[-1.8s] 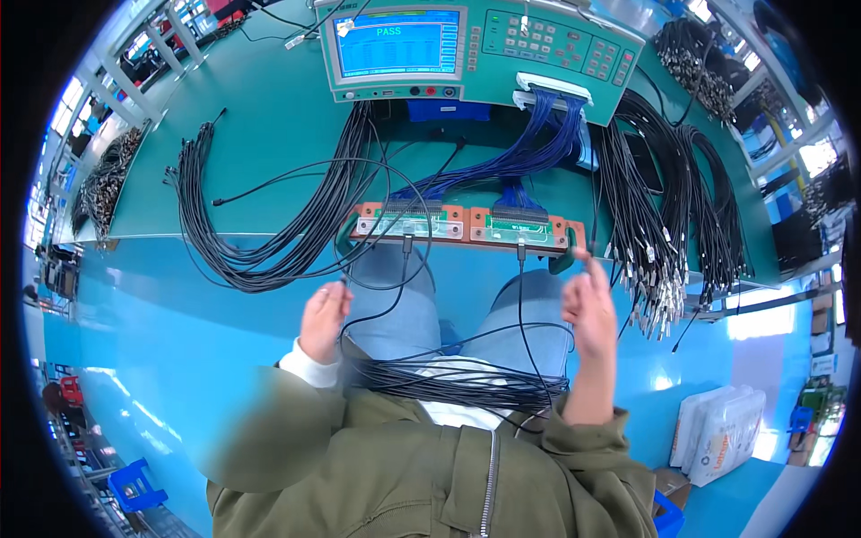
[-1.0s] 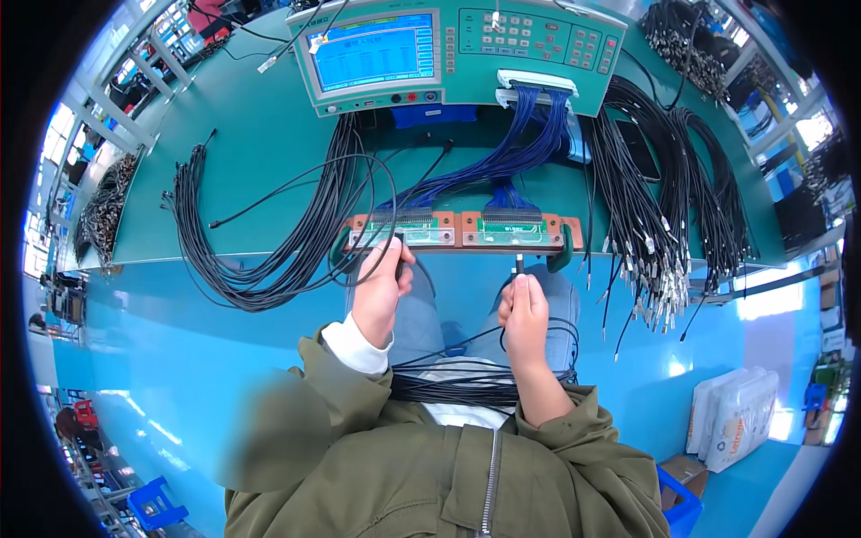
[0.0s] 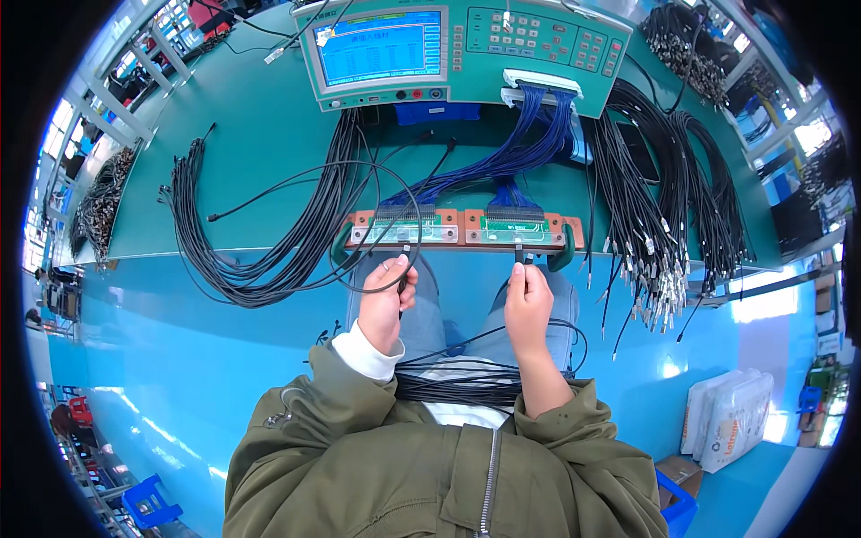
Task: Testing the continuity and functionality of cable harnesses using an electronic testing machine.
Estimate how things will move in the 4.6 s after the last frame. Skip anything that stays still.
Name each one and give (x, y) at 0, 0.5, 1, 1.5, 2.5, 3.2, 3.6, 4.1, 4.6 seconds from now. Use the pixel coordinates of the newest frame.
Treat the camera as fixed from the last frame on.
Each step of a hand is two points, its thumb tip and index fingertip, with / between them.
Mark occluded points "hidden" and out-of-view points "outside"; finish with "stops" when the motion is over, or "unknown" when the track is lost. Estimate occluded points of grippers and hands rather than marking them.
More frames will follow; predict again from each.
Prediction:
black cable with plug ends: (455, 382) (457, 383) (457, 381) (460, 383) (458, 386) (481, 389) (449, 391) hidden hidden
black cable with plug ends: (412, 196) (412, 196) (412, 196) (412, 196) (412, 196) (412, 196) (412, 196) (420, 228) (632, 498)
left hand: (402, 260)/(411, 272) (404, 261)/(413, 276) (405, 263)/(415, 278) (409, 261)/(419, 274) (396, 259)/(408, 272) (396, 254)/(408, 263) (275, 362)/(276, 361) (343, 293)/(361, 287) (375, 270)/(407, 277)
right hand: (520, 269)/(515, 284) (521, 270)/(514, 288) (524, 271)/(516, 289) (525, 268)/(516, 287) (516, 263)/(502, 278) (588, 299)/(582, 293) (688, 351)/(687, 341) (441, 226)/(425, 231) (688, 473)/(689, 477)

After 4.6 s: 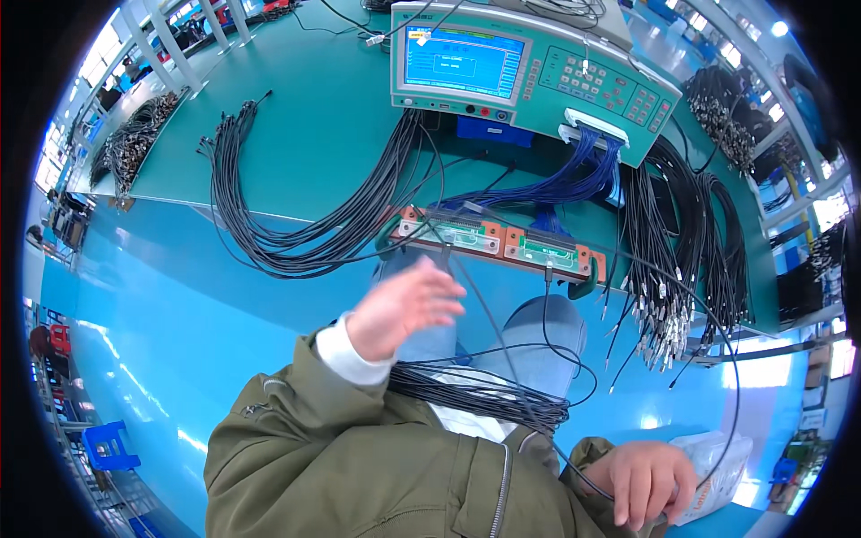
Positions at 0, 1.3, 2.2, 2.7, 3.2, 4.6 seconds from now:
black cable with plug ends: (478, 352) (478, 352) (478, 350) (478, 350) (472, 352) (446, 395)
black cable with plug ends: (632, 500) (454, 399) (474, 395) (482, 389) (476, 388) (458, 360)
left hand: (418, 262)/(446, 275) (209, 253)/(221, 246) (436, 247)/(446, 263) (452, 275)/(462, 289) (446, 268)/(455, 281) (293, 365)/(282, 348)
right hand: (679, 487)/(680, 490) (709, 455)/(713, 443) (556, 268)/(541, 276) (544, 284)/(531, 294) (545, 283)/(532, 292) (680, 430)/(686, 421)

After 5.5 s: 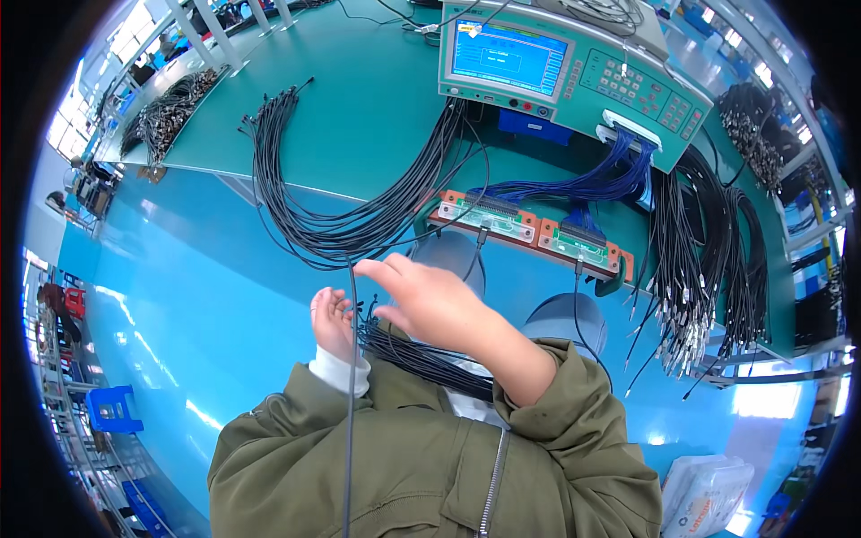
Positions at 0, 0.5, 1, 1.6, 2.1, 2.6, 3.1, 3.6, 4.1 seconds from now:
black cable with plug ends: (451, 363) (451, 363) (451, 363) (451, 363) (451, 363) (451, 363) (451, 363) (505, 341) (512, 340)
black cable with plug ends: (354, 330) (394, 211) (598, 244) (521, 303) (450, 380) (488, 350) (535, 381) (490, 378) (495, 381)
left hand: (324, 291)/(332, 284) (295, 162)/(301, 170) (286, 192)/(285, 200) (291, 166)/(298, 164) (209, 187)/(206, 194) (247, 205)/(249, 191) (362, 211)/(383, 210) (473, 232)/(480, 255) (477, 254)/(483, 274)
right hand: (383, 312)/(369, 276) (423, 219)/(412, 228) (773, 317)/(743, 312) (783, 424)/(773, 411) (740, 435)/(743, 425) (717, 344)/(718, 322) unknown

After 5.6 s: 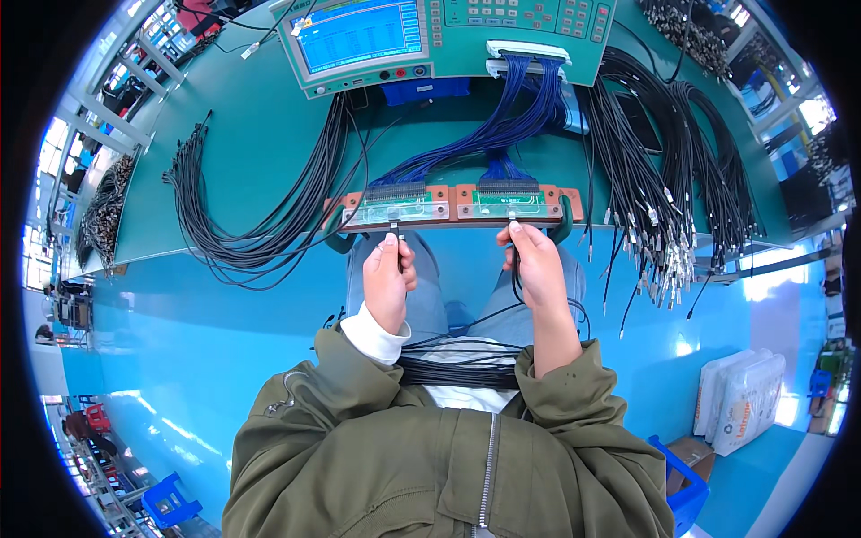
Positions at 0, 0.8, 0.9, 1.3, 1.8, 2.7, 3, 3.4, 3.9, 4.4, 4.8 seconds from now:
black cable with plug ends: (465, 327) (461, 347) (456, 365) hidden hidden hidden hidden hidden hidden hidden hidden
black cable with plug ends: (464, 370) (453, 333) (453, 333) (453, 333) (453, 333) (453, 333) (453, 333) (459, 331) (465, 328) (459, 333) (470, 326)
black cable with plug ends: hidden hidden hidden hidden (368, 288) (460, 343) (459, 369) (458, 366) (463, 365) (458, 368) (470, 361)
left hand: (389, 237)/(406, 255) (362, 259)/(370, 276) (288, 307)/(291, 310) (264, 281)/(287, 305) (330, 290)/(343, 305) (192, 280)/(197, 274) (263, 284)/(280, 291) (388, 225)/(403, 237) (397, 245)/(408, 262) (393, 239)/(406, 255) (392, 236)/(406, 251)
right hand: (517, 227)/(500, 236) (581, 269)/(571, 261) (690, 312)/(691, 300) (645, 334)/(646, 310) (397, 244)/(354, 253) (755, 363)/(756, 355) (683, 307)/(677, 296) (508, 236)/(494, 249) (518, 234)/(506, 248) (519, 226)/(502, 235) (537, 259)/(529, 270)

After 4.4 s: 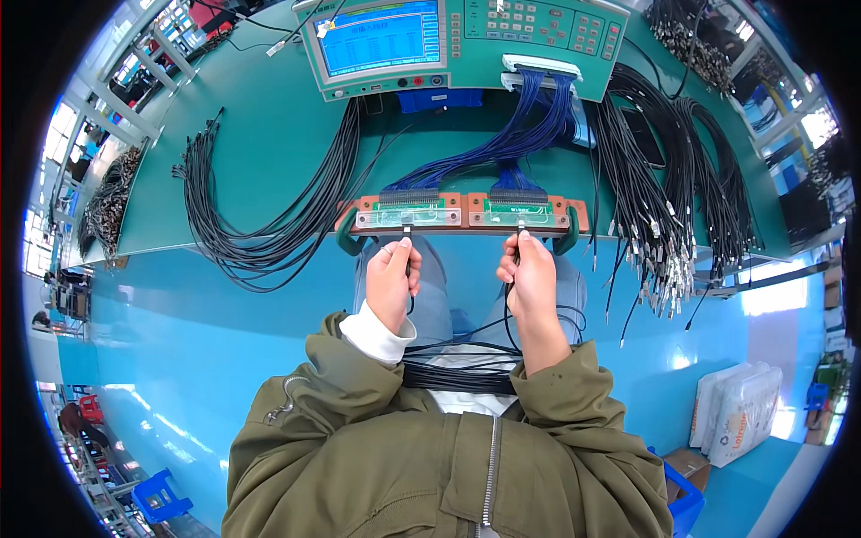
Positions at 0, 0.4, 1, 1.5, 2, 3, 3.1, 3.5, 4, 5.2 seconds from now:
black cable with plug ends: (464, 338) (475, 331) (441, 373) hidden hidden hidden hidden hidden hidden hidden
black cable with plug ends: (460, 373) (472, 366) (449, 345) (449, 345) (449, 345) (449, 345) (463, 335) (474, 329) (466, 334) (473, 334)
black cable with plug ends: hidden hidden hidden (243, 314) (400, 406) (461, 385) (462, 384) (476, 377) (468, 376) (467, 366)
left hand: (403, 243)/(415, 259) (402, 240)/(416, 255) (274, 318)/(272, 327) (302, 301)/(309, 317) (192, 319)/(190, 328) (368, 247)/(384, 256) (385, 241)/(400, 250) (415, 257)/(431, 272) (400, 248)/(417, 263) (403, 247)/(416, 258)
right hand: (525, 235)/(509, 243) (543, 267)/(535, 278) (705, 382)/(706, 380) (398, 299)/(374, 304) (710, 395)/(694, 418) (539, 243)/(521, 253) (527, 232)/(513, 248) (525, 253)/(515, 273) (522, 245)/(508, 261) (702, 332)/(708, 321)

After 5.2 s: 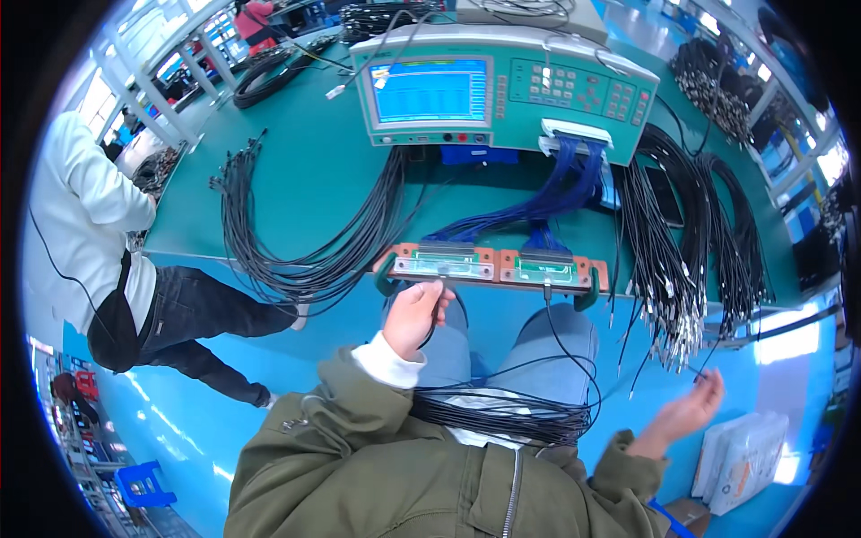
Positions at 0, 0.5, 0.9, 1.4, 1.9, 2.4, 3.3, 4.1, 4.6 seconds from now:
black cable with plug ends: (491, 377) (473, 415) hidden hidden hidden hidden hidden hidden hidden
black cable with plug ends: (491, 406) (466, 375) (466, 375) (466, 375) (466, 375) (466, 375) (466, 375) (496, 373) (492, 370)
black cable with plug ends: hidden hidden (329, 326) (359, 310) (307, 343) (438, 369) (463, 418) (489, 413) (481, 410)
left hand: (437, 290)/(448, 302) (275, 341)/(281, 342) (303, 333)/(309, 326) (278, 265)/(275, 271) (225, 278)/(222, 279) (241, 261)/(242, 257) (287, 310)/(298, 315) (443, 303)/(451, 320) (437, 285)/(444, 302)
right hand: (708, 385)/(714, 375) (700, 416)/(701, 412) (432, 348)/(409, 339) (438, 303)/(426, 325) (438, 421)/(433, 434) (793, 412)/(773, 428) (691, 364)/(689, 353) (550, 299)/(541, 312) (551, 292)/(538, 303)

